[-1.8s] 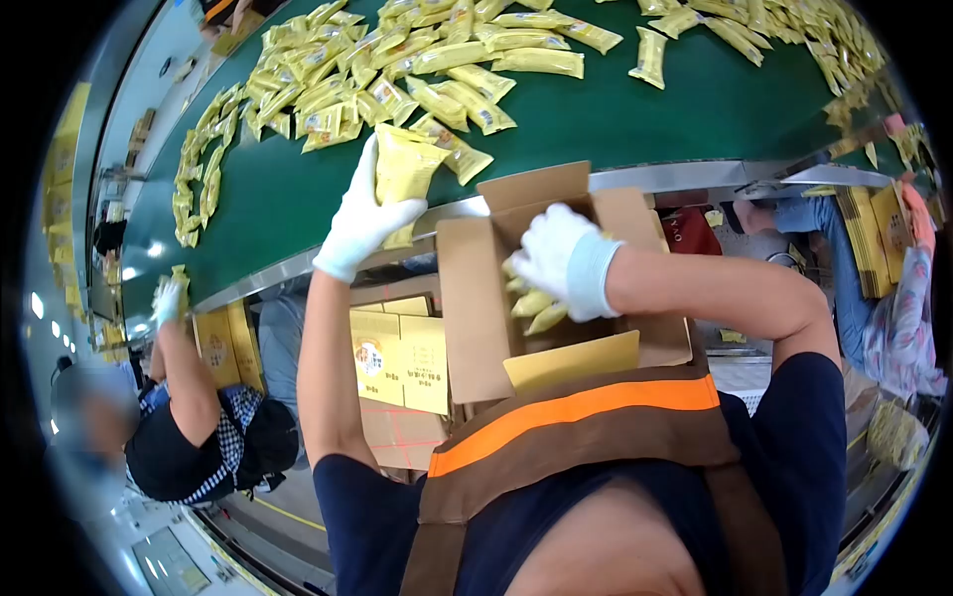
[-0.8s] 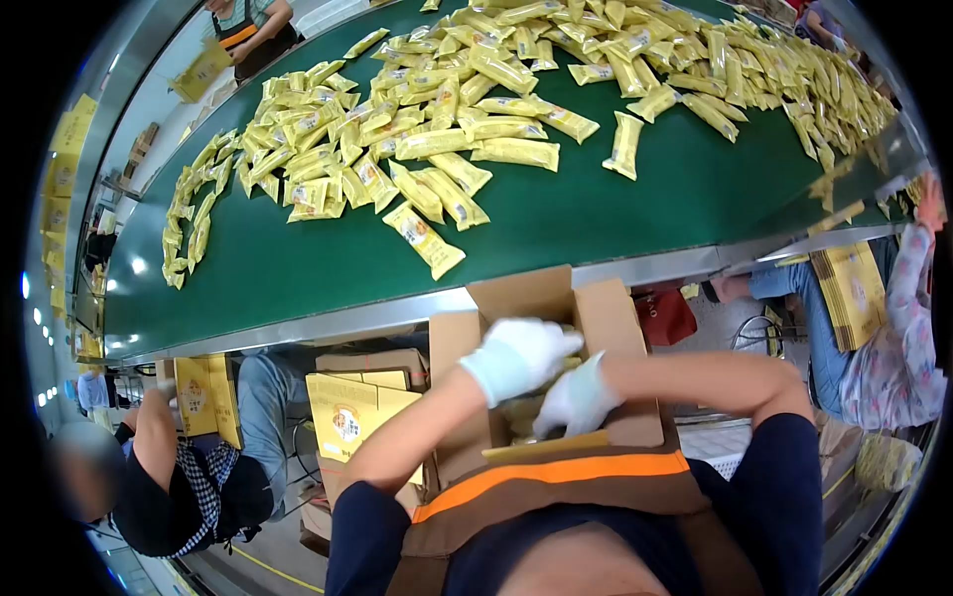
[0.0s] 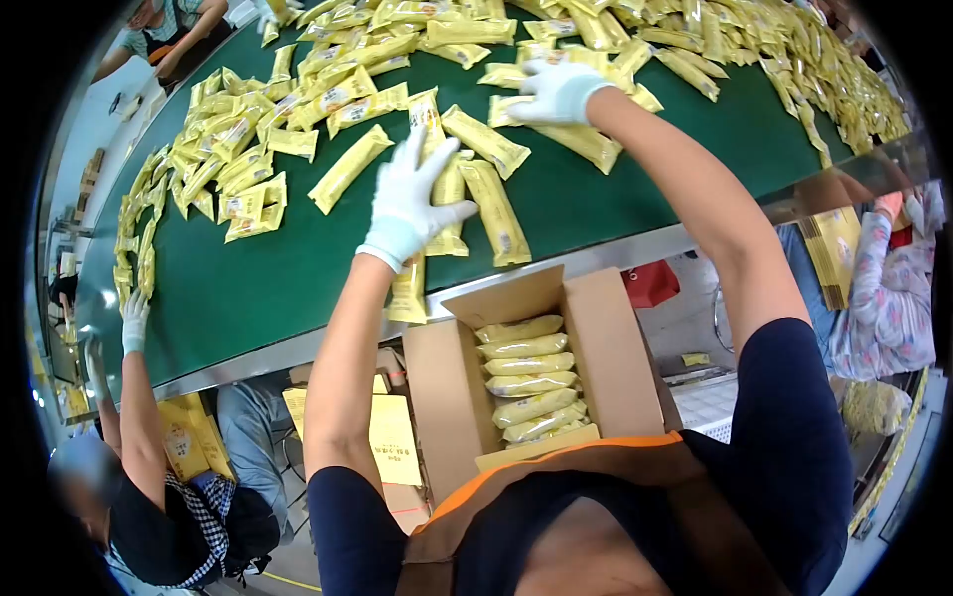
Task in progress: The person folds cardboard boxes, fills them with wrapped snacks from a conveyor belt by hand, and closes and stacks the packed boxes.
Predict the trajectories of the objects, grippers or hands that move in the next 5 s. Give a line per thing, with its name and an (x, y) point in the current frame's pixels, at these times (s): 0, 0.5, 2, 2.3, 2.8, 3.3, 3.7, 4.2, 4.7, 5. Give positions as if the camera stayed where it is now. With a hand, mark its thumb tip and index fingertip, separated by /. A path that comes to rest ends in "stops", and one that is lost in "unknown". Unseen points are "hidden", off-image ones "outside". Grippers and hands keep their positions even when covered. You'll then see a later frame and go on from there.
bunch of yellow wrapped snacks: hidden (341, 243) (362, 202) (441, 125) (405, 166) (394, 187) (379, 176) (375, 179) (559, 315) (577, 331)
bunch of yellow wrapped snacks: hidden (585, 164) (608, 126) (609, 177) (535, 112) (578, 154) (575, 140) (560, 158) (552, 396) (561, 433)
left hand: (463, 205)/(448, 144) (358, 271)/(316, 234) (383, 215)/(349, 178) (468, 130)/(427, 102) (424, 187)/(393, 139) (415, 216)/(376, 141) (400, 214)/(361, 151) (392, 217)/(352, 138) (561, 392)/(545, 262) (560, 367)/(591, 289)
right hand: (512, 115)/(522, 91) (594, 180)/(610, 159) (611, 163)/(626, 114) (609, 205)/(623, 152) (526, 134)/(538, 86) (581, 180)/(580, 120) (578, 169)/(578, 105) (578, 189)/(560, 114) (567, 399)/(540, 387) (579, 449)/(539, 419)

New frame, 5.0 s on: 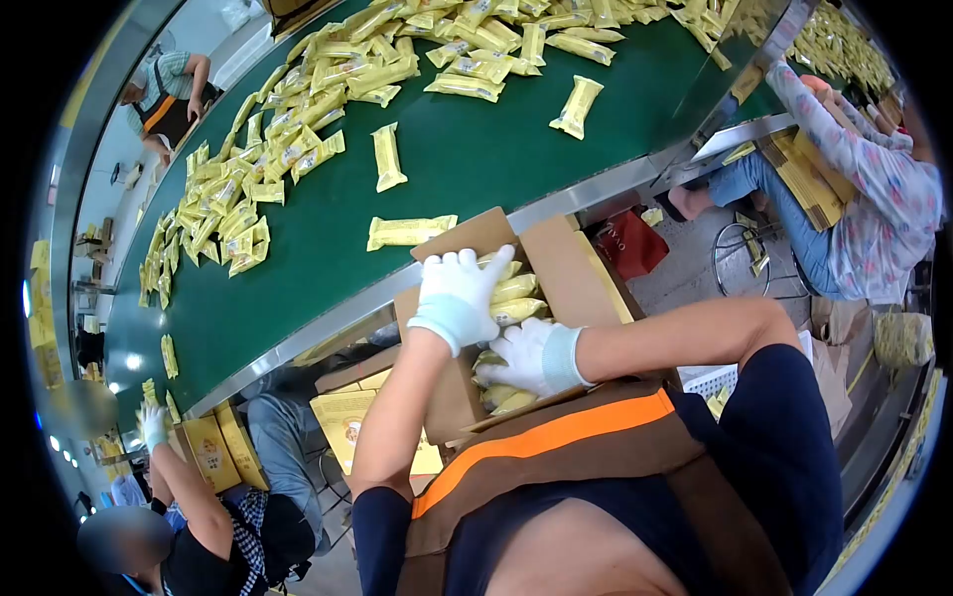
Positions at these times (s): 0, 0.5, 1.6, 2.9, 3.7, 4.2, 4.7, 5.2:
yellow cardboard box: (506, 328) (506, 328) (506, 328) (506, 328) (506, 328) (523, 314) (531, 326) (662, 8)
bunch of yellow wrapped snacks: (509, 384) (525, 342) (525, 342) (525, 342) hidden hidden hidden hidden
bunch of yellow wrapped snacks: hidden hidden (387, 169) (384, 205) (504, 258) (518, 294) hidden hidden
bunch of yellow wrapped snacks: hidden hidden (581, 94) (448, 213) (506, 344) (534, 336) hidden hidden
left hand: (493, 322)/(505, 248) (504, 311)/(512, 268) (382, 194)/(369, 160) (384, 229)/(377, 190) (496, 289)/(493, 235) (513, 309)/(510, 269) (505, 299)/(497, 262) (521, 315)/(509, 289)
right hand: (527, 396)/(485, 372) (520, 204)/(493, 182) (579, 105)/(585, 78) (462, 233)/(452, 200) (509, 360)/(469, 340) (602, 277)/(569, 279) (572, 303)/(559, 291) (795, 108)/(808, 65)

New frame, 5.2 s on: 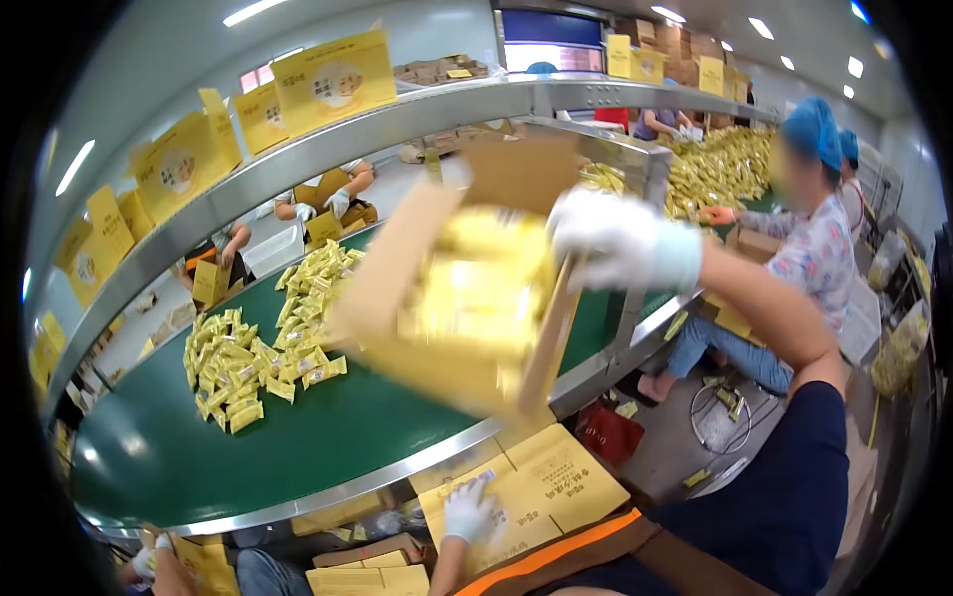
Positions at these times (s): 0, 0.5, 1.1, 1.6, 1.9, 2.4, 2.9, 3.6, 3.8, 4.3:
yellow cardboard box: (465, 291) (442, 51) (410, 87) hidden hidden hidden hidden hidden hidden hidden
yellow cardboard box: (524, 495) (524, 495) (524, 495) (538, 505) (535, 495) (513, 464) (513, 451) (564, 474) (563, 487) (534, 468)
left hand: (493, 499)/(483, 481) (505, 507)/(498, 483) (493, 493)/(474, 479) (447, 506)/(445, 499) (442, 501)/(425, 493) (433, 489)/(428, 473) (438, 473)/(427, 452) (547, 433)/(552, 413) (544, 449)/(564, 430) (475, 424)/(477, 424)
right hand: (574, 287)/(570, 261) (473, 19)/(481, 6) (454, 158)/(442, 138) (592, 456)/(591, 442) (604, 456)/(590, 448) (588, 362)/(585, 312) (573, 387)/(569, 370) (555, 422)/(537, 409) (585, 420)/(564, 410) (619, 394)/(609, 396)

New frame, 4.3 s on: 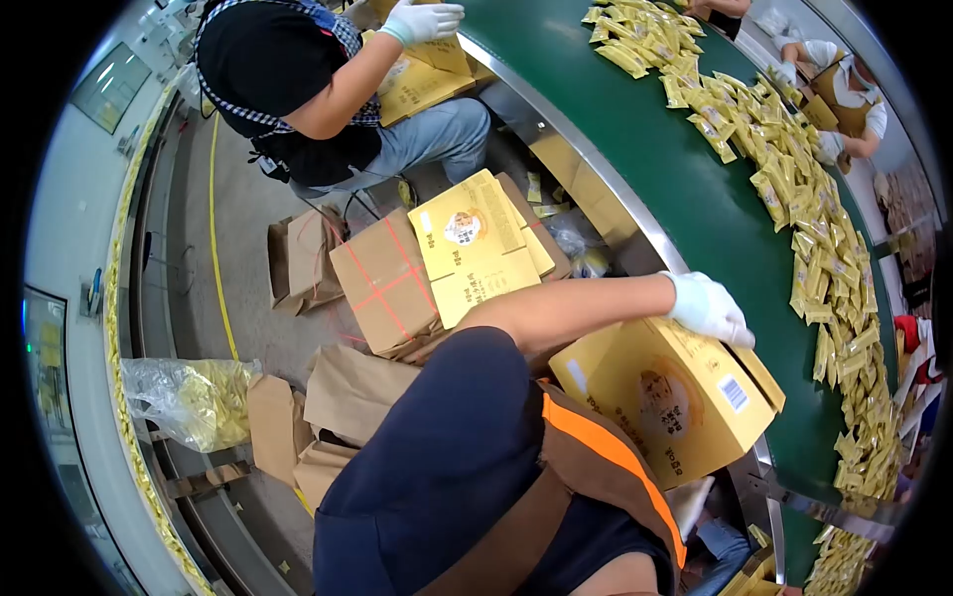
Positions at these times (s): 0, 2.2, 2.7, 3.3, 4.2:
yellow cardboard box: (670, 395) (644, 409) stops
bunch of yellow wrapped snacks: hidden hidden (735, 265) (737, 265) (741, 304)
left hand: (748, 347)/(734, 340) (746, 242)/(751, 206) (746, 241)/(752, 200) (740, 244)/(751, 224) (733, 303)/(749, 292)
right hand: (734, 482)/(729, 469) (840, 299)/(843, 293) (784, 235)/(791, 221) (771, 208)/(782, 195) (797, 412)/(800, 393)

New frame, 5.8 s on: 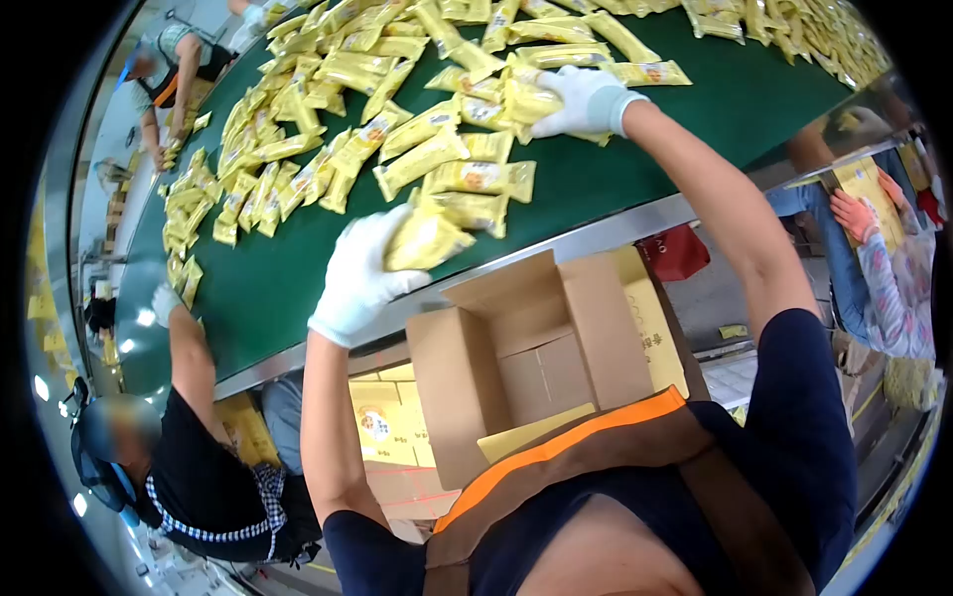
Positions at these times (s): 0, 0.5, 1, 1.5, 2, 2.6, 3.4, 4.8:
bunch of yellow wrapped snacks: (424, 238) (484, 241) (487, 194) (507, 223) (497, 224) (511, 312) (538, 311) (562, 303)
bunch of yellow wrapped snacks: (539, 104) (591, 149) (639, 156) (643, 112) (629, 163) (540, 382) (569, 390) (582, 359)
left hand: (432, 281)/(407, 210) (475, 271)/(481, 208) (484, 249)/(476, 153) (507, 258)/(504, 184) (487, 257)/(497, 176) (502, 380)/(509, 283) (555, 339)/(567, 292) (431, 250)/(451, 208)
right hand: (538, 133)/(542, 81) (593, 184)/(588, 133) (645, 186)/(645, 135) (639, 132)/(640, 87) (637, 198)/(617, 123) (559, 399)/(512, 360) (584, 366)/(572, 360) (605, 158)/(607, 126)

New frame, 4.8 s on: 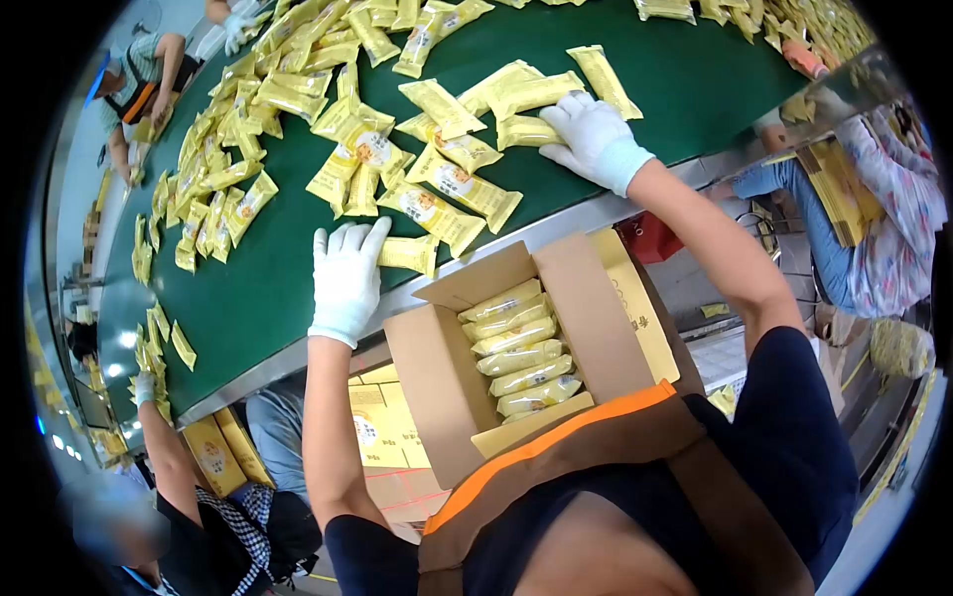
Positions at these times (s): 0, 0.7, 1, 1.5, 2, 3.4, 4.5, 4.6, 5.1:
bunch of yellow wrapped snacks: (399, 253) (386, 233) (383, 232) (393, 254) (385, 119) (359, 183) (345, 161) (405, 213) (544, 290)
bunch of yellow wrapped snacks: (533, 133) (543, 150) (615, 74) (595, 123) (506, 76) (607, 114) (557, 188) (544, 344) (537, 368)
left hand: (369, 272)/(384, 227) (384, 267)/(371, 221) (379, 254)/(358, 225) (391, 284)/(367, 241) (396, 135)/(373, 124) (373, 225)/(327, 152) (392, 190)/(336, 126) (439, 300)/(410, 186) (526, 339)/(556, 251)
right hand: (548, 156)/(548, 121) (556, 170)/(564, 126) (598, 54)/(605, 61) (606, 162)/(604, 103) (512, 98)/(498, 55) (623, 147)/(618, 94) (597, 213)/(544, 134) (566, 337)/(511, 304) (544, 373)/(517, 357)

